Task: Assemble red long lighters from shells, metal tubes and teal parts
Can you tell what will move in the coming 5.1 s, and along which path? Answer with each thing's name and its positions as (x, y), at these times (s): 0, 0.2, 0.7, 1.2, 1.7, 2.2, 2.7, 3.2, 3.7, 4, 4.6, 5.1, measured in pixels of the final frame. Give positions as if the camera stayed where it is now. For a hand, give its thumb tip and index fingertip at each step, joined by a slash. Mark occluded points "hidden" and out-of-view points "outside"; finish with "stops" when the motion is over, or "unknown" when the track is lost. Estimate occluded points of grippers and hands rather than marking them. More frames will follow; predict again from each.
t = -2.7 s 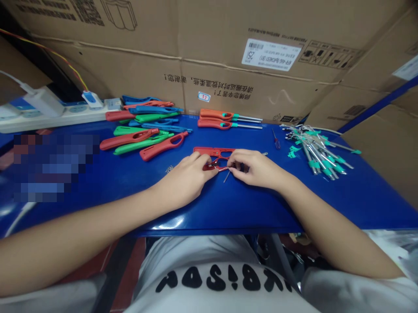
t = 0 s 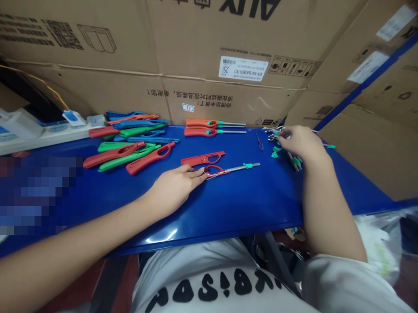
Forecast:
red lighter body with metal tube: (209, 173) (210, 173) (208, 177) (210, 177) (213, 177) (208, 178) (202, 181) stops
teal plastic trigger: (275, 154) (276, 153) (267, 156) (227, 162) (229, 165) (215, 173) (209, 178) stops
left hand: (192, 183)/(208, 176) (191, 182)/(207, 177) (196, 182)/(206, 174) (202, 183)/(210, 175) (202, 186)/(213, 184) (202, 182)/(208, 175) (201, 185)/(206, 179) (201, 188)/(205, 179) (201, 187)/(205, 178) (201, 186)/(206, 178) (201, 187)/(206, 177) (201, 187)/(207, 173)
right hand: (277, 139)/(276, 139) (283, 152)/(276, 150) (268, 160)/(266, 157) (227, 161)/(227, 163) (230, 162)/(230, 158) (222, 175)/(223, 176) (216, 179)/(216, 181) (216, 181)/(217, 184) (219, 182)/(217, 186) (218, 181)/(218, 183) (221, 181)/(215, 184) (222, 181)/(215, 183)

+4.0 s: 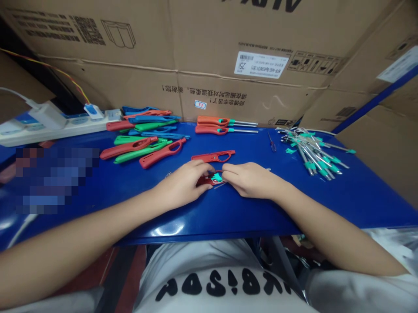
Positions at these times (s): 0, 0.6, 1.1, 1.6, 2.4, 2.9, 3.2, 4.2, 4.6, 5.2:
red lighter body with metal tube: (210, 180) (209, 179) (209, 180) (212, 178) (212, 177) (214, 174) (215, 174) stops
left hand: (211, 184)/(216, 176) (211, 184)/(216, 175) (210, 185)/(217, 171) (215, 179)/(216, 175) (208, 177)/(216, 175) (213, 175)/(216, 169) (211, 182)/(216, 168) (205, 178)/(216, 174) (208, 178)/(216, 176) (209, 178)/(216, 175)
right hand: (228, 180)/(227, 182) (230, 180)/(225, 182) (231, 180)/(224, 182) (222, 180)/(224, 182) (231, 179)/(226, 175) (232, 177)/(225, 174) (233, 173)/(227, 168) (307, 143)/(307, 135) (300, 146)/(297, 140) (293, 147)/(290, 142)

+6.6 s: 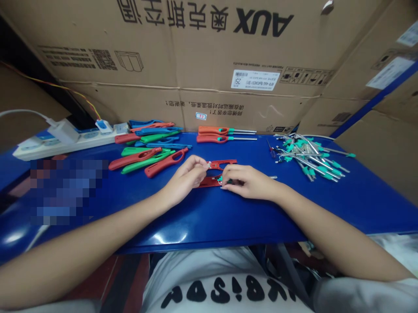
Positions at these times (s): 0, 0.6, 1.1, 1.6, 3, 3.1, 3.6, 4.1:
small silver and white igniter part: (208, 164) (213, 173) (212, 175) (212, 176) (214, 177) (214, 177) (213, 176) (216, 177)
left hand: (211, 166)/(205, 168) (216, 176)/(214, 174) (221, 178)/(218, 177) (221, 179)/(219, 177) (221, 180)/(219, 177) (221, 180)/(220, 178) (220, 180)/(218, 175) (221, 180)/(220, 179)
right hand: (224, 187)/(223, 188) (223, 179)/(220, 182) (223, 177)/(220, 180) (223, 176)/(220, 178) (220, 177)/(223, 181) (220, 177)/(223, 182) (222, 173)/(225, 178) (223, 174)/(226, 178)

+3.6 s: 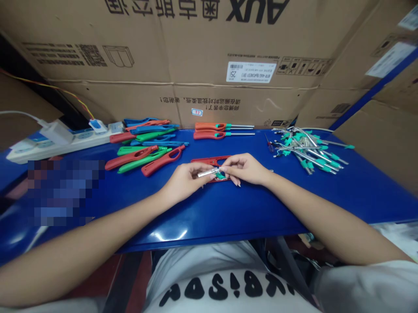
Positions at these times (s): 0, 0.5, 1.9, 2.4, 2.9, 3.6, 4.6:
left hand: (217, 177)/(215, 171) (218, 176)/(217, 175) (219, 175)/(218, 175) (217, 176)/(217, 173) (218, 177)/(217, 173) (214, 176)/(214, 169) (208, 179)/(211, 178)
right hand: (219, 170)/(222, 174) (220, 170)/(223, 174) (218, 168)/(223, 172) (219, 165)/(226, 174) (219, 167)/(226, 176) (223, 155)/(222, 165) (226, 158)/(224, 162)

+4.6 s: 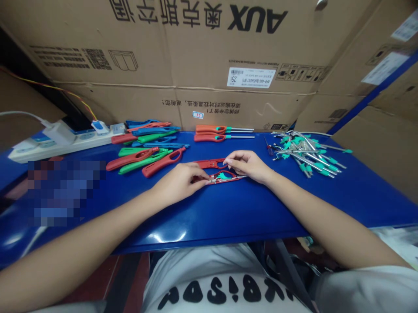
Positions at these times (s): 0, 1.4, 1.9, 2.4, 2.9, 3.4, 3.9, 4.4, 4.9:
left hand: (209, 181)/(212, 180) (211, 180)/(210, 182) (212, 180)/(211, 182) (211, 181)/(211, 182) (215, 189)/(221, 182) (215, 189)/(224, 181) (212, 186)/(223, 181) (211, 184)/(222, 182) (205, 172)/(214, 167)
right hand: (226, 161)/(224, 164) (216, 176)/(219, 177) (215, 176)/(220, 177) (223, 173)/(222, 176) (235, 180)/(228, 179) (234, 178)/(227, 179) (232, 177)/(230, 179) (231, 167)/(223, 166) (231, 163)/(232, 163)

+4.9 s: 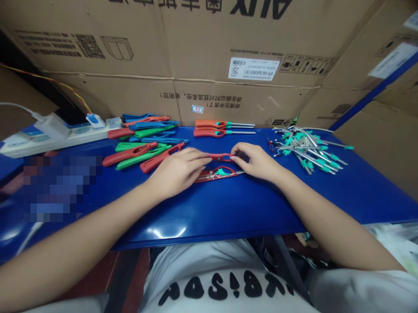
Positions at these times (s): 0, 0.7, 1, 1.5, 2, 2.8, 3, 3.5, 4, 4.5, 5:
red lighter body with metal tube: (215, 175) (215, 176) (215, 175) (215, 175) (215, 174) (213, 159) (214, 160) (209, 164) (212, 168) (206, 157) (206, 161)
red lighter shell cover: (215, 156) (213, 170) (213, 172) (213, 173) (214, 173) (213, 157) (213, 158) (207, 163) (212, 167) (205, 156) (205, 160)
teal plastic trigger: (221, 172) (221, 171) (221, 171) (220, 170) (221, 170) (217, 166) (215, 165) (212, 161) (215, 164) hidden hidden
left hand: (204, 168)/(213, 163) (203, 179)/(208, 170) (204, 182)/(207, 171) (205, 180)/(206, 174) (204, 181)/(205, 175) (200, 163)/(198, 158) (203, 165)/(201, 158) (208, 158)/(203, 173) (213, 165)/(209, 179) (204, 164)/(202, 160) (203, 167)/(203, 161)
right hand: (232, 159)/(232, 159) (224, 175)/(219, 164) (223, 183)/(220, 168) (224, 179)/(218, 168) (223, 179)/(218, 167) (226, 164)/(229, 158) (227, 165)/(231, 161) (226, 162)/(218, 153) (226, 163)/(221, 164) (234, 155)/(231, 141) (236, 156)/(232, 156)

